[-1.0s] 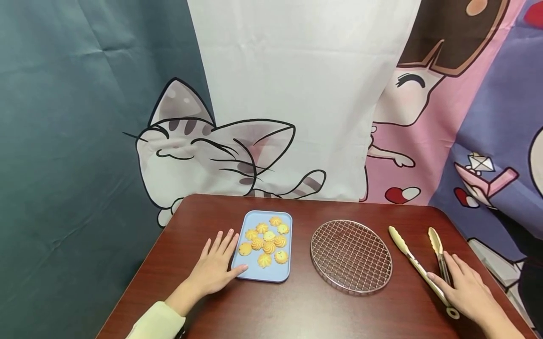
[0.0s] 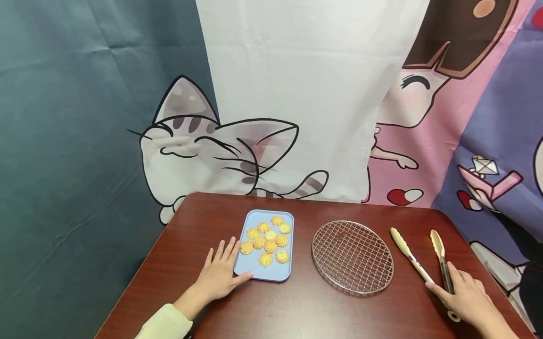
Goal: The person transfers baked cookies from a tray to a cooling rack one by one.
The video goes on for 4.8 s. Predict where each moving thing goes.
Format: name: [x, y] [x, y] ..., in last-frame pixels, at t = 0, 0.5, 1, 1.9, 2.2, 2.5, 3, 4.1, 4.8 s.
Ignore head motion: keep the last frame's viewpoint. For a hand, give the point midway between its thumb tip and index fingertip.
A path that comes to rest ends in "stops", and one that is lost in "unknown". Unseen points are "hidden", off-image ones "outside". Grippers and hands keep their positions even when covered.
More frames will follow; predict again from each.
metal tongs with cream tips: [432, 271] [432, 271] [432, 271] [430, 268] [431, 267] [431, 265] [431, 263] [417, 258] [394, 258]
right hand: [441, 273] [437, 275] [436, 280] [435, 278] [435, 277] [438, 273] [439, 267] [415, 256] [394, 258]

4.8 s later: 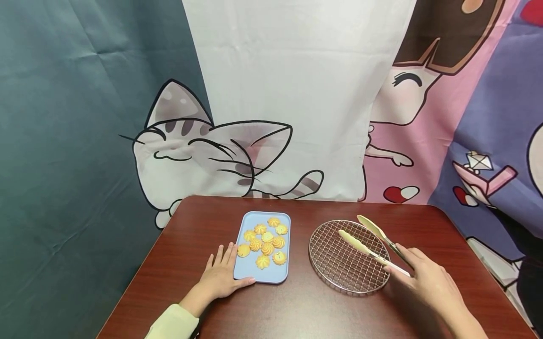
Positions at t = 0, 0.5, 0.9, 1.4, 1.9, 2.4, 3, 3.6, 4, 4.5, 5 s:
metal tongs with cream tips: [389, 257] [375, 258] [361, 260] [347, 266] [335, 269] [326, 271] [320, 270] [313, 266] [310, 263] [307, 259] [305, 259]
right hand: [390, 256] [377, 261] [366, 264] [351, 269] [339, 273] [330, 272] [322, 271] [317, 268] [314, 265] [310, 261] [308, 260]

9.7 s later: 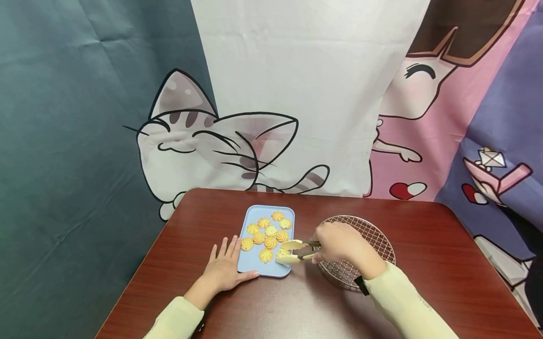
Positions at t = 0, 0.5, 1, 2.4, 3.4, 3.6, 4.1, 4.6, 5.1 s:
metal tongs with cream tips: [305, 252] [306, 252] [309, 252] [348, 249] [366, 245] [368, 244] [372, 238] stops
round swirl cookie with specks: [283, 253] [283, 253] [279, 249] [314, 241] [332, 235] [335, 233] [341, 226] [346, 224] [347, 225]
right hand: [315, 261] [314, 259] [314, 255] [354, 253] [374, 249] [376, 248] [379, 243] stops

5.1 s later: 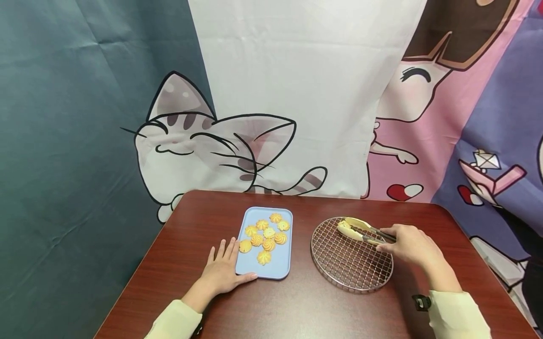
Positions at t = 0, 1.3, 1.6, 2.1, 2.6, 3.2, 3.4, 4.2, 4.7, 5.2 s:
metal tongs with cream tips: [372, 236] [334, 251] [325, 256] [315, 263] [308, 266] [302, 269] [300, 269] stops
right hand: [379, 242] [338, 254] [329, 259] [318, 265] [311, 269] [305, 272] [303, 272] [297, 271] stops

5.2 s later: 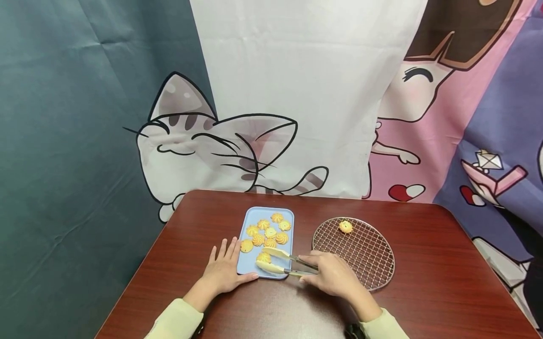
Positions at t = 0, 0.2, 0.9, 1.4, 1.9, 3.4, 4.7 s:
metal tongs with cream tips: [298, 267] [299, 267] [310, 260] [324, 255] [338, 255] [378, 256] [389, 253]
yellow flower-shaped cookie: [264, 258] [265, 257] [276, 247] [291, 242] [304, 240] [344, 236] [358, 234]
right hand: [299, 271] [301, 270] [313, 264] [327, 260] [341, 260] [382, 261] [393, 259]

